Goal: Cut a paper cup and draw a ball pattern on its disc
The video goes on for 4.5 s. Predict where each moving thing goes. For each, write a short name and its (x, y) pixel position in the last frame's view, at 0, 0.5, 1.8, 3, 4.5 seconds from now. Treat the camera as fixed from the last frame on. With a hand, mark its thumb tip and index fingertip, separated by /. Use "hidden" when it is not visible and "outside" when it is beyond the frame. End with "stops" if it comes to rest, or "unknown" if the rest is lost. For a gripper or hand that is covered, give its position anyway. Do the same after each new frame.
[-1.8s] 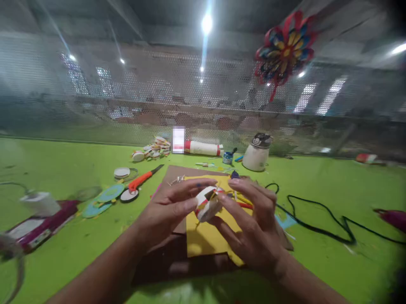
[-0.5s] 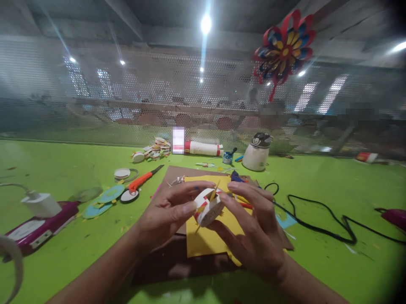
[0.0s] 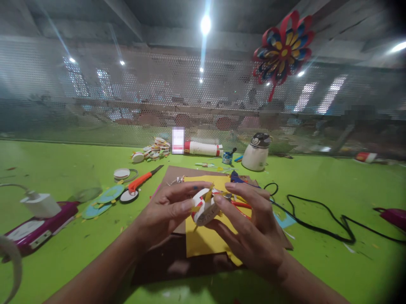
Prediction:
paper cup turtle with patterned white shell and yellow limbs: (206, 207) (205, 208) (212, 217) (213, 214) (194, 184)
left hand: (193, 206)/(207, 186) (196, 205)/(208, 185) (201, 210)/(213, 197) (204, 207)/(209, 196) (185, 178)/(194, 175)
right hand: (217, 211)/(215, 202) (220, 214)/(215, 206) (217, 201)/(219, 205) (219, 195)/(216, 202) (193, 207)/(197, 223)

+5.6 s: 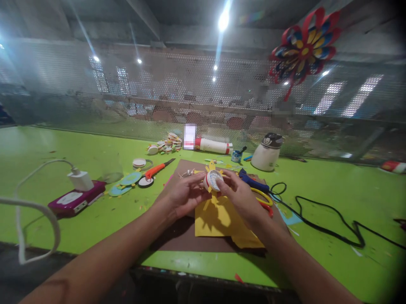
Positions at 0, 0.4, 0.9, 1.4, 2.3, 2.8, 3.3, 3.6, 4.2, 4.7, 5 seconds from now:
paper cup turtle with patterned white shell and yellow limbs: (213, 181) (216, 184) (218, 187) (222, 186) (220, 185) (209, 175) (201, 171) (197, 170) (190, 169) (191, 167) (199, 170)
left hand: (207, 175)/(212, 176) (212, 178)/(214, 178) (213, 180)/(216, 177) (215, 189)/(222, 177) (218, 187)/(216, 188) (205, 172)/(207, 173) (197, 169)/(199, 170) (191, 166)/(194, 168) (184, 165)/(187, 166) (186, 160)/(188, 160) (194, 166)/(195, 166)
right hand: (215, 178)/(217, 171) (212, 183)/(207, 184) (219, 182)/(212, 185) (223, 186)/(220, 179) (224, 183)/(221, 181) (231, 175)/(220, 192) (219, 182)/(220, 195) (217, 188)/(221, 201) (215, 192)/(218, 205) (213, 196)/(218, 207) (214, 191)/(216, 201)

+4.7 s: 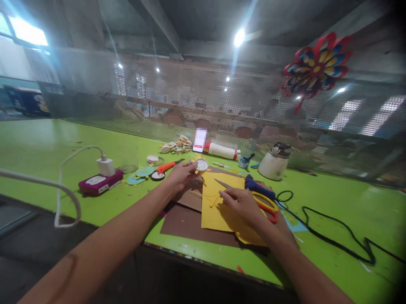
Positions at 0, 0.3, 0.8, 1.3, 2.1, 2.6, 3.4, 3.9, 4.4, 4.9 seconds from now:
paper cup turtle with patterned white shell and yellow limbs: (201, 166) (208, 169) (223, 176) (221, 175) (230, 196) (229, 195) (228, 195) (225, 188) (228, 194) (227, 194)
left hand: (197, 159)/(198, 160) (204, 164)/(205, 165) (222, 173)/(218, 172) (220, 170)/(217, 171) (229, 190)/(224, 191) (228, 190)/(224, 190) (229, 191)/(224, 190) (224, 183)/(220, 184) (230, 192)/(223, 190) (227, 191)/(223, 190)
right hand: (221, 193)/(225, 204) (222, 187)/(223, 198) (218, 191)/(220, 199) (221, 193)/(219, 198) (233, 182)/(237, 187) (233, 181)/(235, 186) (234, 181)/(236, 186) (236, 177)/(232, 183) (234, 180)/(235, 186) (235, 180)/(234, 185)

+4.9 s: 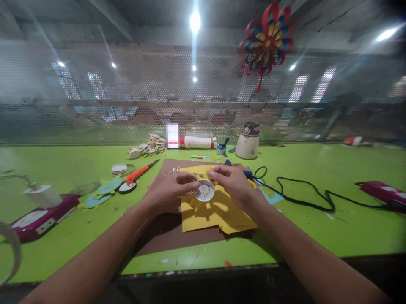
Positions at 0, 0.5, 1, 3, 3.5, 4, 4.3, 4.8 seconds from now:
paper cup turtle with patterned white shell and yellow limbs: (204, 189) (198, 177) (179, 162) hidden hidden hidden hidden hidden
left hand: (202, 185)/(200, 185) (196, 173)/(194, 174) (172, 158)/(174, 160) unknown
right hand: (207, 172)/(210, 177) (210, 164)/(208, 172) (198, 179)/(198, 182) unknown

